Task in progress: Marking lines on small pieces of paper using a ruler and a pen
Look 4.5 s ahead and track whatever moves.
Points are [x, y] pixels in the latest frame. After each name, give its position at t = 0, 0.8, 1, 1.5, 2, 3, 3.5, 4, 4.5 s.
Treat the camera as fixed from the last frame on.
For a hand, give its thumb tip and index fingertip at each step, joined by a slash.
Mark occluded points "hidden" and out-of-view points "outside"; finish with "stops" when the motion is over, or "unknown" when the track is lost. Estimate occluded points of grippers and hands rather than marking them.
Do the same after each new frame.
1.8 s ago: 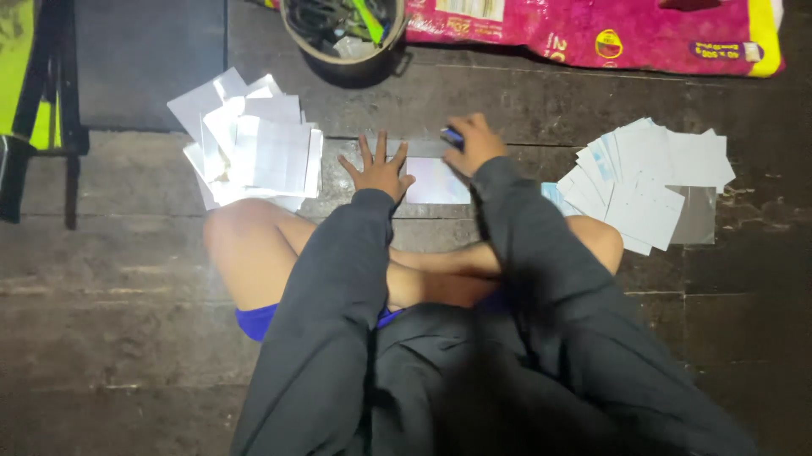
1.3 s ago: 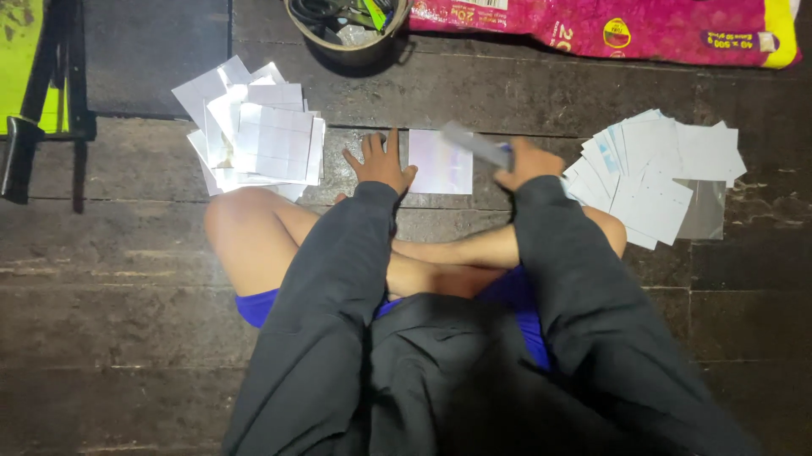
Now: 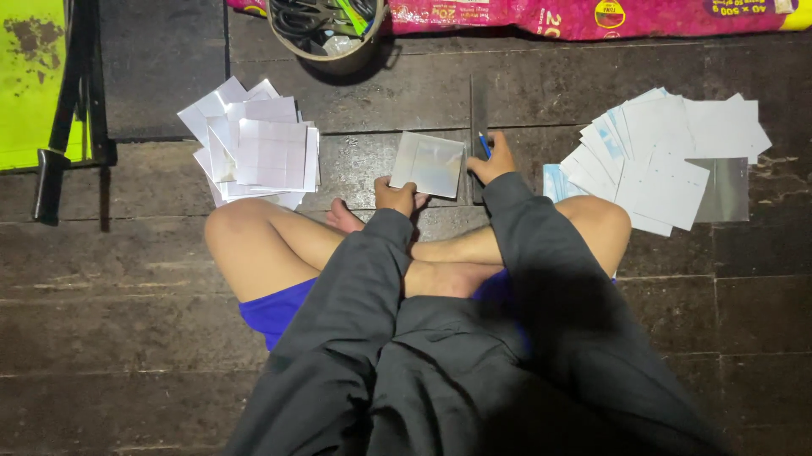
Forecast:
metal ruler: [478, 139] [471, 140] [446, 141] [424, 145] [422, 147] [424, 147] [421, 143] stops
blue pen: [486, 146] [486, 146] [471, 147] [448, 143] [479, 145] [485, 148] [445, 156] [429, 155] [465, 149]
left hand: [413, 186]/[394, 178] [414, 182]/[410, 183] [417, 181]/[410, 183] [415, 185]/[406, 186] [419, 199]/[408, 186] [426, 194]/[405, 148] stops
right hand: [470, 160]/[486, 134] [468, 164]/[482, 140] [464, 171]/[471, 142] [447, 158]/[445, 141] [466, 157]/[472, 143] [474, 156]/[477, 146] [444, 161]/[443, 157] [427, 158]/[424, 155] [465, 156]/[464, 159]

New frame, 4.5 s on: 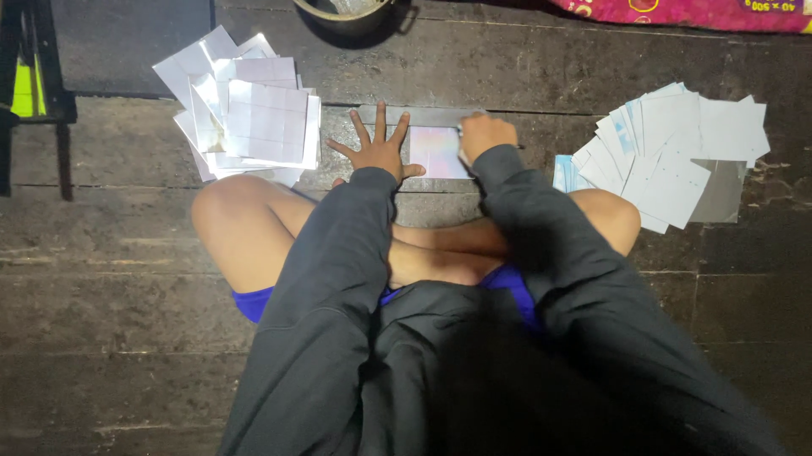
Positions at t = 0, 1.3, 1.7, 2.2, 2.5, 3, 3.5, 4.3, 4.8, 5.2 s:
metal ruler: [421, 117] [466, 138] [488, 125] [488, 134] [448, 133] [429, 128] [432, 120] stops
blue pen: [472, 125] [470, 138] [493, 125] [497, 130] [468, 136] [470, 135] [487, 121] [502, 124] [452, 133] [437, 131]
shiny square paper: [440, 146] [435, 144] [424, 134] [450, 143] stops
left hand: [424, 169]/[406, 114] [441, 127]/[408, 110] [394, 159]/[389, 157] [423, 167]/[419, 167] [424, 168]/[419, 171] [419, 168]/[417, 171] [425, 171]/[402, 168] [430, 165]/[418, 117] [428, 163]/[418, 116] [421, 162]/[420, 116]
right hand: [472, 134]/[469, 136] [455, 146]/[460, 139] [475, 134]/[479, 121] [483, 145]/[499, 121] [462, 156]/[461, 128] [462, 148]/[461, 124] [468, 135]/[483, 122] [485, 132]/[493, 121] [452, 137]/[452, 134] [436, 141]/[431, 129]

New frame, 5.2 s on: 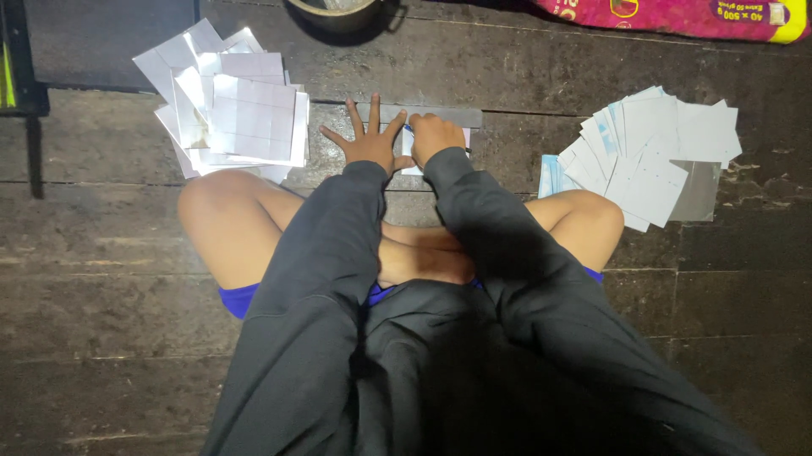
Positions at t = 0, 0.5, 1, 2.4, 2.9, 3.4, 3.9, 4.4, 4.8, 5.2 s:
metal ruler: [419, 115] [423, 118] [419, 112] [436, 127] [469, 132] [469, 127] [492, 108] [420, 121] [405, 120] [406, 115]
blue pen: [421, 129] [463, 131] [419, 120] [479, 122] [475, 132] [478, 130] [502, 121] [447, 126] [456, 116] [480, 111]
left hand: [406, 160]/[404, 114] [414, 162]/[404, 115] [413, 157]/[402, 113] [409, 163]/[386, 115] [426, 150]/[395, 124] [400, 135]/[378, 135] [403, 160]/[390, 164] [410, 160]/[400, 163] [414, 162]/[377, 149] [422, 159]/[386, 126]
right hand: [421, 139]/[415, 127] [469, 134]/[463, 133] [419, 129]/[413, 119] [458, 146]/[463, 121] [458, 144]/[468, 136] [467, 142]/[466, 145] [486, 133]/[491, 120] [447, 146]/[443, 116] [447, 138]/[453, 104] [454, 129]/[478, 106]

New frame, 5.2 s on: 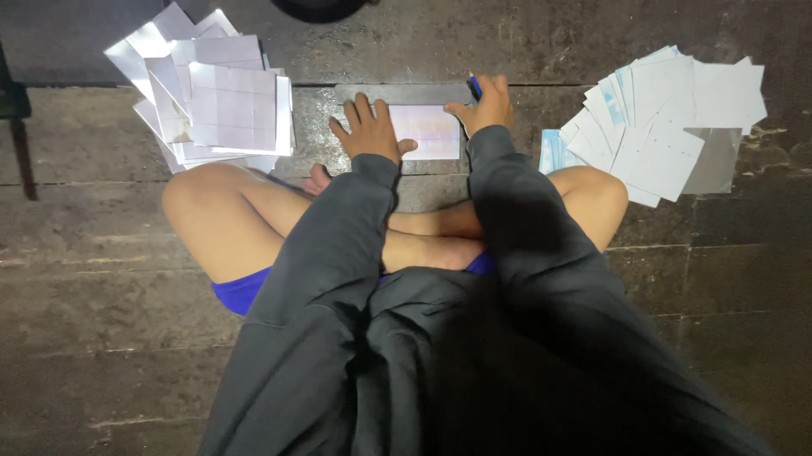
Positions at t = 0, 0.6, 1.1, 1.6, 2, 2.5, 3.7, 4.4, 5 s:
metal ruler: [400, 95] [406, 90] [403, 93] [404, 95] [410, 95] [403, 95] [496, 83] stops
blue pen: [476, 89] [479, 92] [419, 111] [420, 107] [430, 104] [441, 99] [684, 126] [796, 179] [487, 156]
shiny square paper: [424, 125] [424, 125] [424, 125] [424, 125] [424, 125] [424, 125] [220, 81] [167, 69] [172, 86]
shiny square paper with white back: [664, 161] [664, 161] [664, 161] [664, 161] [664, 161] [664, 161] [680, 133] [765, 146] [434, 145]
left hand: [415, 143]/[376, 109] [397, 134]/[392, 95] [399, 135]/[390, 91] [397, 136]/[390, 93] [400, 135]/[389, 92] [397, 135]/[378, 90] [197, 100]/[153, 73] [237, 82]/[212, 59] [401, 120]/[392, 100]
right hand: [448, 109]/[473, 83] [465, 95]/[473, 92] [417, 114]/[422, 108] [403, 120]/[403, 101] [440, 112]/[445, 110] [427, 112]/[428, 87] [645, 123]/[698, 110] [759, 172]/[776, 166] [484, 157]/[465, 137]

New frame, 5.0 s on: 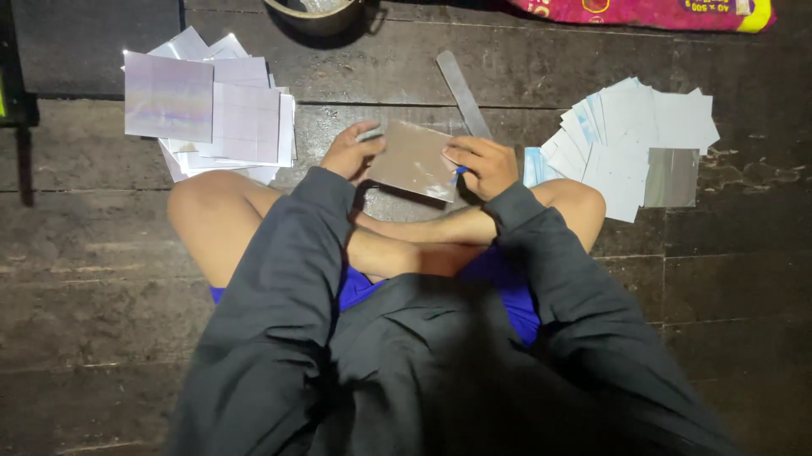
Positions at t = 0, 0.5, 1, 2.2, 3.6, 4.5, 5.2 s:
metal ruler: [468, 105] [463, 106] [438, 115] [383, 127] [384, 120] [390, 124] [398, 120]
blue pen: [463, 170] [484, 137] [470, 134] [434, 134] [446, 126] [410, 136] [450, 115]
left hand: [382, 140]/[373, 122] [386, 155]/[381, 145] [393, 142]/[379, 133] [402, 177]/[382, 132] [395, 159]/[376, 115] [393, 162]/[379, 119] [392, 156]/[379, 117]
right hand: [461, 170]/[443, 153] [468, 157]/[490, 124] [456, 151]/[464, 128] [427, 144]/[429, 122] [433, 132]/[447, 131] [392, 138]/[397, 133] [446, 123]/[459, 115]

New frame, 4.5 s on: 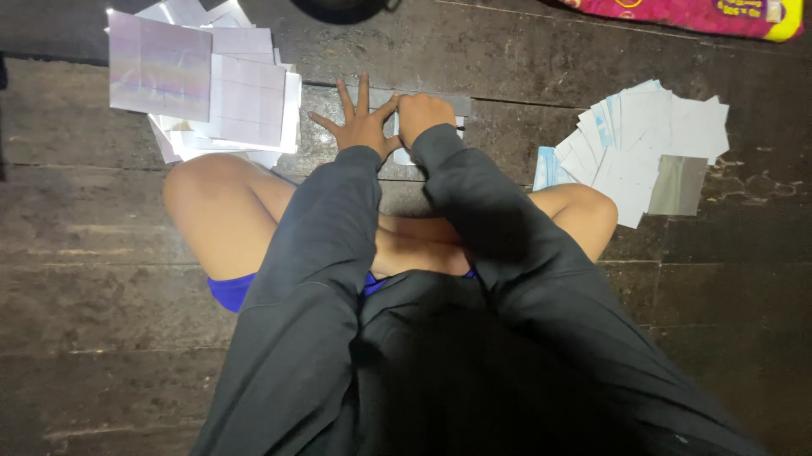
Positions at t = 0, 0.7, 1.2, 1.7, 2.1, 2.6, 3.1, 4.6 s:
metal ruler: [406, 103] [415, 100] [482, 98] [515, 113] [515, 113] [515, 113] [505, 107] [410, 97]
blue pen: [425, 118] [469, 99] [498, 108] [449, 133] [453, 132] [492, 113] [518, 119] [457, 108]
left hand: [405, 144]/[394, 96] [405, 137]/[395, 94] [398, 139]/[372, 102] [421, 132]/[391, 113] [402, 137]/[385, 102] [387, 136]/[379, 140] [390, 129]/[375, 133] [396, 129]/[386, 90]
right hand: [407, 118]/[411, 114] [464, 107]/[478, 99] [490, 129]/[506, 104] [441, 142]/[459, 127] [443, 146]/[447, 125] [477, 122]/[494, 102] [513, 143]/[522, 128] [445, 113]/[455, 104]

